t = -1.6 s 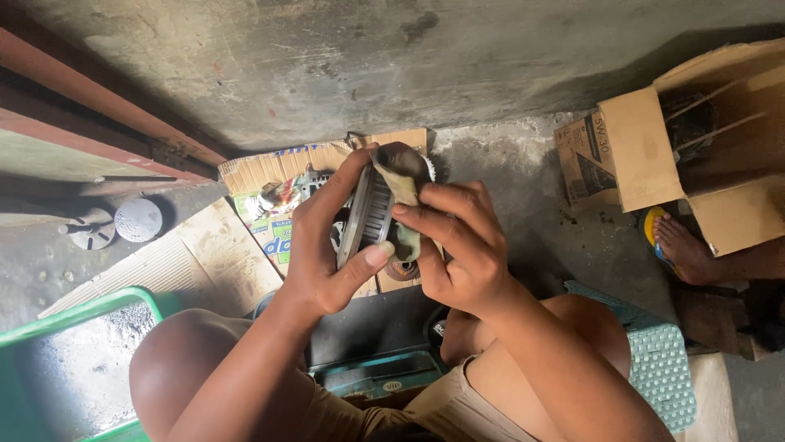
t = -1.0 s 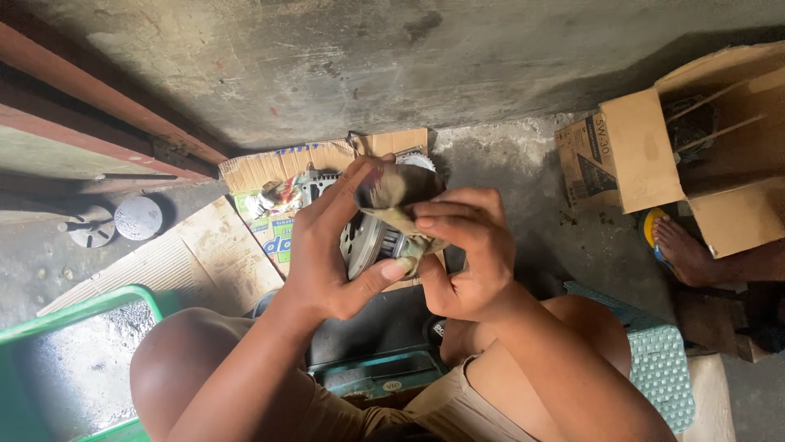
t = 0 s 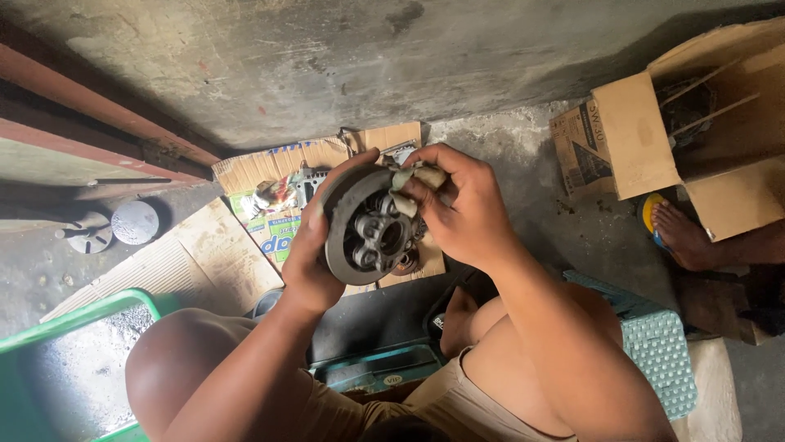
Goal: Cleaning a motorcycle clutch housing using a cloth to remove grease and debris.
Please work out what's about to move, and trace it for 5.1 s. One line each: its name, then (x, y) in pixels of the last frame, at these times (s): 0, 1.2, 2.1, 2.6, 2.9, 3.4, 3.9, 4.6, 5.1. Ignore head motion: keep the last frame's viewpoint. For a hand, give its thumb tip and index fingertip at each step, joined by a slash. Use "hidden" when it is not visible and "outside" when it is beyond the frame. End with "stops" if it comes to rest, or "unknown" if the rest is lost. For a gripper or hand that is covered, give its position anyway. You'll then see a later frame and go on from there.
round metal clutch hub: (372, 225) (331, 191) (328, 186) (326, 188) (331, 187) (341, 187) (346, 211) (298, 187) (314, 184)
greasy olive cloth: (415, 187) (403, 190) (386, 204) (376, 213) (363, 236) (327, 241) (367, 194) (348, 191) (288, 257)
left hand: (325, 217)/(374, 157) (257, 175)/(309, 149) (257, 167)/(305, 145) (254, 165)/(300, 148) (250, 166)/(295, 147) (288, 191)/(310, 135) (339, 221)/(339, 144) (227, 177)/(275, 123) (253, 183)/(282, 124)
right hand: (406, 188)/(405, 173) (398, 195)/(392, 184) (395, 215)/(369, 208) (381, 226)/(364, 222) (369, 244)/(350, 242) (343, 279)/(313, 238) (364, 235)/(365, 173) (365, 254)/(360, 201) (332, 299)/(310, 248)

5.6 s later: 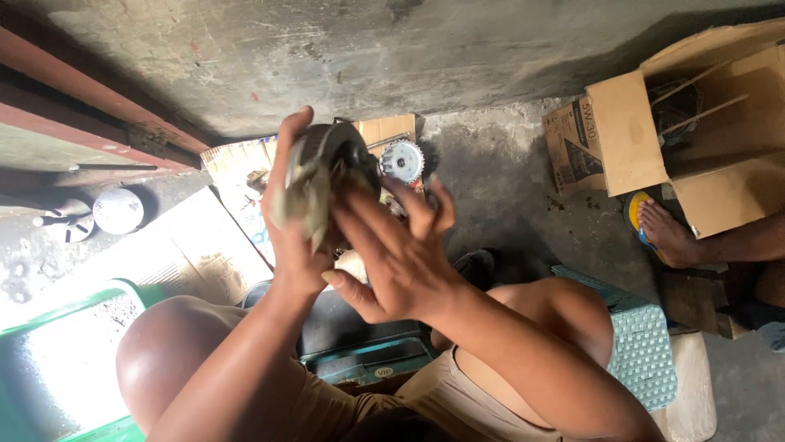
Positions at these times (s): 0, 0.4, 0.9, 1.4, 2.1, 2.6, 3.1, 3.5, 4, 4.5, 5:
round metal clutch hub: (331, 172) (312, 194) (291, 172) (316, 175) (337, 195) (340, 202) (351, 203) (321, 195) (307, 173) (332, 185) (357, 212)
greasy olive cloth: (309, 203) (344, 135) (333, 179) (328, 219) (346, 214) (355, 196) (373, 164) (378, 182) (322, 228) (345, 237) (376, 212)
left hand: (333, 189)/(306, 111) (255, 179)/(282, 111) (222, 164)/(252, 110) (296, 191)/(283, 118) (321, 221)/(321, 133) (321, 207)/(333, 132) (321, 197)/(341, 125) (252, 177)/(301, 118) (220, 165)/(269, 137) (310, 192)/(318, 121) (347, 211)/(363, 143)
right hand: (325, 272)/(326, 192) (363, 226)/(352, 172) (329, 281)/(325, 231) (318, 285)/(313, 232) (357, 277)/(346, 192) (358, 234)/(356, 176) (385, 188)/(370, 167) (389, 180)/(368, 171) (340, 243)/(329, 228) (352, 234)/(347, 215) (381, 195)/(367, 164)

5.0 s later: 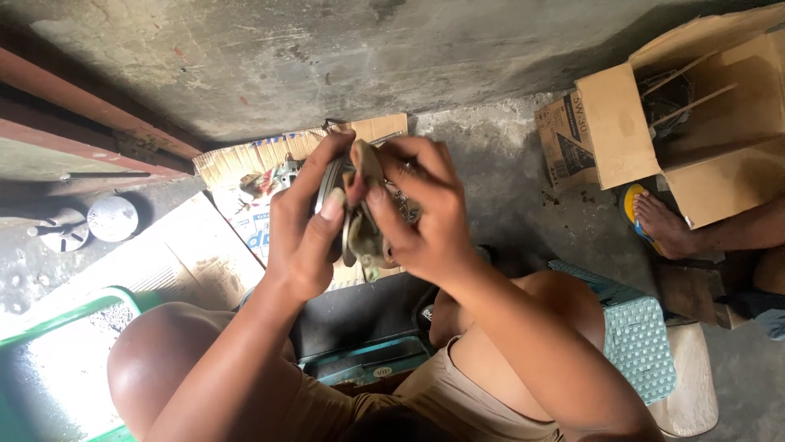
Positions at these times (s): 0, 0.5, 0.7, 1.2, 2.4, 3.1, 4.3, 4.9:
round metal clutch hub: (346, 206) (302, 182) (301, 168) (310, 173) (302, 175) stops
greasy olive cloth: (365, 206) (399, 214) (338, 231) (367, 218) (363, 163) (356, 197) (355, 191) (359, 191)
left hand: (335, 204)/(351, 137) (229, 164)/(285, 105) (217, 156)/(262, 130) (234, 161)/(270, 116) (224, 156)/(275, 131) (221, 158)/(274, 138) (215, 154)/(261, 132) (214, 158)/(258, 135)
right hand: (369, 189)/(356, 159) (382, 199)/(387, 208) (352, 224)/(362, 223) (377, 210)/(383, 200) (355, 198)/(358, 199) (349, 216)/(340, 227) (340, 214)/(345, 220) (346, 207)/(350, 213)

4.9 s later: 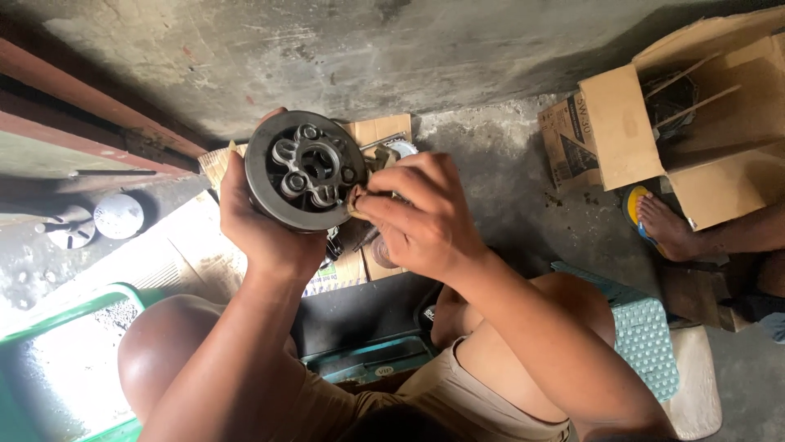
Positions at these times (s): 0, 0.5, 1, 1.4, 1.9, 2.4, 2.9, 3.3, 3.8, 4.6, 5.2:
round metal clutch hub: (305, 171) (308, 170) (306, 172) (321, 176) (327, 179) (338, 196) (325, 183) (307, 177) (304, 172) (350, 192) (294, 169)
greasy olive cloth: (365, 188) (352, 208) (356, 203) (320, 217) (329, 200) (359, 180) (368, 169) (366, 177) (345, 217) (366, 205) (343, 217)
left hand: (224, 154)/(267, 132) (225, 155)/(270, 133) (230, 157)/(273, 133) (258, 169)/(282, 125) (283, 173)/(298, 119) (300, 184)/(326, 129) (254, 164)/(294, 121) (233, 156)/(279, 132) (228, 160)/(272, 148) (339, 189)/(348, 125) (216, 164)/(252, 134)
right hand: (352, 204)/(356, 210) (345, 215)/(346, 223) (350, 214)/(351, 216) (333, 241)/(316, 218) (332, 244)/(314, 187) (373, 168)/(352, 143) (388, 152)/(366, 151) (384, 171)/(366, 172) (343, 223)/(358, 215) (371, 183)/(373, 189) (348, 204)/(355, 211)

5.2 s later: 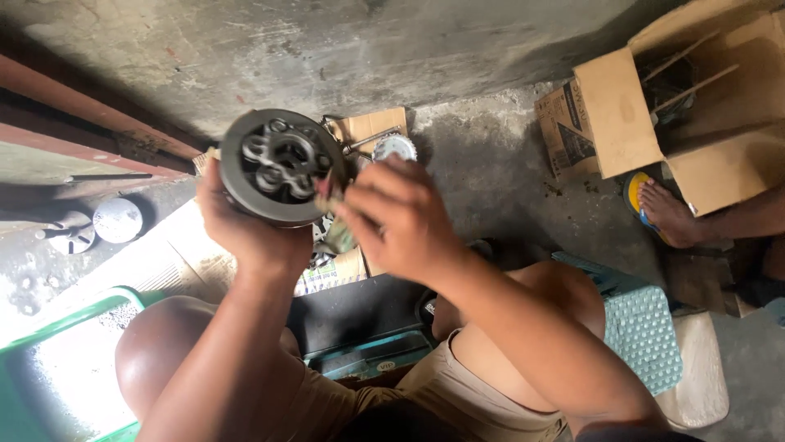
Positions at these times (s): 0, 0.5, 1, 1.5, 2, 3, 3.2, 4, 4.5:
round metal clutch hub: (283, 167) (299, 172) (339, 199) (295, 167) (332, 188) (307, 170) (323, 177) (355, 204) (305, 174)
greasy olive cloth: (334, 215) (319, 229) (380, 181) (338, 217) (353, 215) (348, 214) (349, 238) (392, 198) (364, 204)
left hand: (203, 165)/(240, 133) (245, 171)/(258, 116) (318, 202)/(332, 131) (218, 162)/(254, 128) (322, 188)/(326, 128) (228, 160)/(271, 145) (266, 168)/(292, 121) (340, 208)/(359, 140) (227, 156)/(268, 123)
right hand: (338, 201)/(346, 208) (318, 239)/(328, 233) (378, 157)/(384, 188) (337, 209)/(350, 214) (350, 192)/(365, 197) (345, 216)/(363, 220) (337, 223)/(356, 227) (387, 151)/(384, 158) (375, 177)/(366, 178)

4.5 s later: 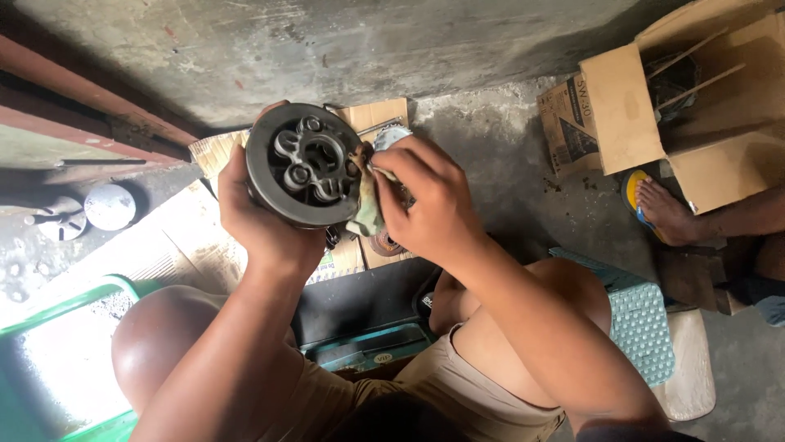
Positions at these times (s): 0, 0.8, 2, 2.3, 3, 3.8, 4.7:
round metal clutch hub: (305, 166) (334, 172) (328, 182) (303, 167) (337, 174) (331, 182) (325, 172)
greasy olive cloth: (367, 196) (334, 221) (371, 160) (362, 178) (327, 218) (374, 155) (306, 221)
left hand: (226, 146)/(268, 112) (296, 166)/(310, 111) (263, 173)/(303, 116) (228, 155)/(263, 130) (291, 166)/(309, 119) (262, 162)/(303, 108) (266, 169)/(285, 119)
right hand: (378, 169)/(369, 170) (343, 210)/(333, 202) (398, 171)/(380, 152) (385, 186)/(372, 176) (342, 204)/(331, 207) (396, 148)/(379, 144) (324, 222)/(322, 227)

